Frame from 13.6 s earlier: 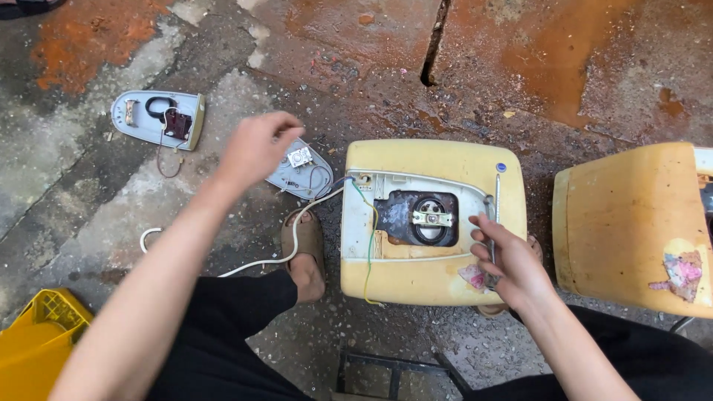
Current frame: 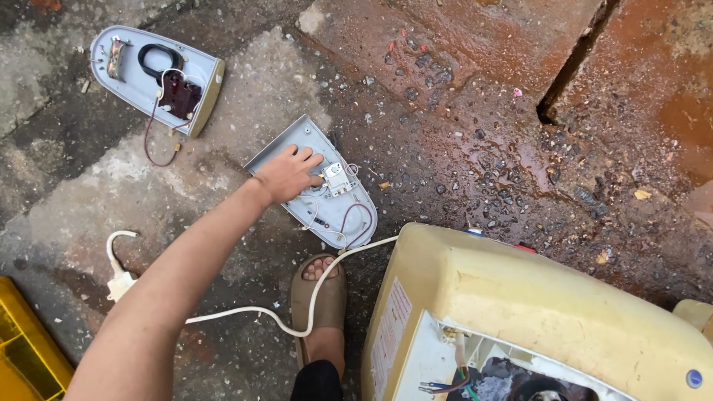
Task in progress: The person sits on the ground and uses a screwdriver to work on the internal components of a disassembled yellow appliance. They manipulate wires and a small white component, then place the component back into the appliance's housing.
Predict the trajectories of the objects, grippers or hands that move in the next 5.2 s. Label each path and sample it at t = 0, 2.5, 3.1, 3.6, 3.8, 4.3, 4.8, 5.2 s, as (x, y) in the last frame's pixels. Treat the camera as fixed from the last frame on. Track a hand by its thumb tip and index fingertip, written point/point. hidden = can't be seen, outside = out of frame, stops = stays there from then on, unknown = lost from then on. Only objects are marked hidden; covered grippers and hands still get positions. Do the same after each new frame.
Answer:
green-yellow ground wire: (467, 384) (462, 360) (422, 339) (404, 305) (408, 307) (419, 309) (425, 307) (424, 304)
left hand: (305, 185)/(315, 180) (276, 208)/(279, 198) outside outside outside outside outside outside

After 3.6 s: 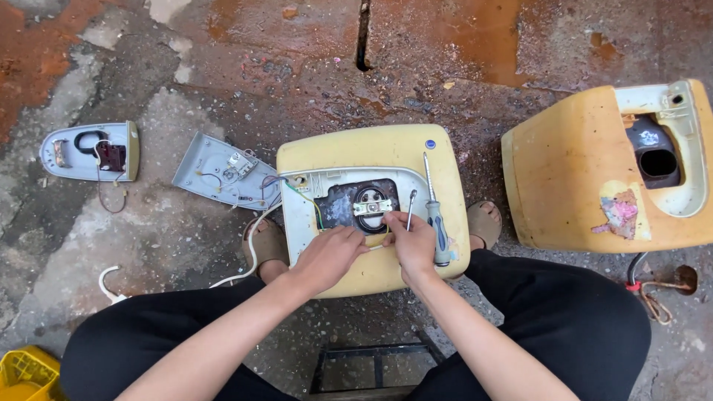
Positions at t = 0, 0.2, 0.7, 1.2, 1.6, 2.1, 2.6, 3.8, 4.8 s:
green-yellow ground wire: (320, 217) (324, 219) (334, 219) (338, 217) (338, 216) (339, 216) (320, 196) stops
left hand: (368, 246)/(357, 248) (377, 248)/(367, 251) (384, 246)/(373, 248) (388, 249)/(377, 250) (389, 249)/(378, 248) (388, 247)/(380, 248) (369, 204)/(373, 208) (389, 205)/(390, 210) (388, 210)/(391, 202)
right hand: (386, 217)/(387, 215) (390, 219)/(392, 218) (397, 219)/(400, 218) stops

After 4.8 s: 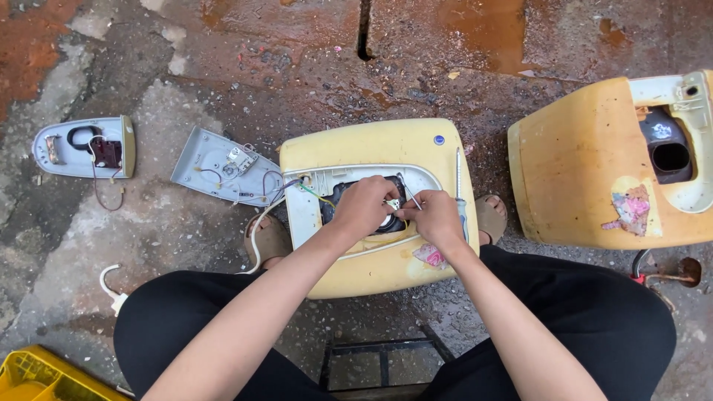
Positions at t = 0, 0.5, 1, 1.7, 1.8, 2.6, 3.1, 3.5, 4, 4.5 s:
small metal wrench: (413, 199) (413, 199) (412, 200) (414, 200) (414, 201) (415, 202) (416, 200) (414, 202) (403, 200) (403, 209)

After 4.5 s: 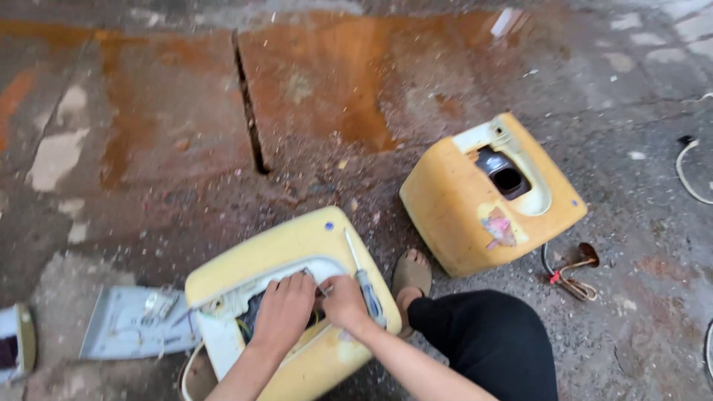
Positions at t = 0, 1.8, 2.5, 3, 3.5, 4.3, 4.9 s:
small metal wrench: (321, 290) hidden hidden (78, 386) stops
white thermostat block: (158, 306) (34, 384) (74, 360) (149, 271) (185, 260) (258, 238) (283, 232)
short white wire with connectors: hidden hidden hidden hidden outside (130, 298) (192, 298)
left hand: (308, 292)/(303, 287) (59, 370)/(26, 378) (83, 355)/(35, 357) (140, 371)/(128, 365) outside (138, 322)/(131, 313) (180, 328)/(179, 293)

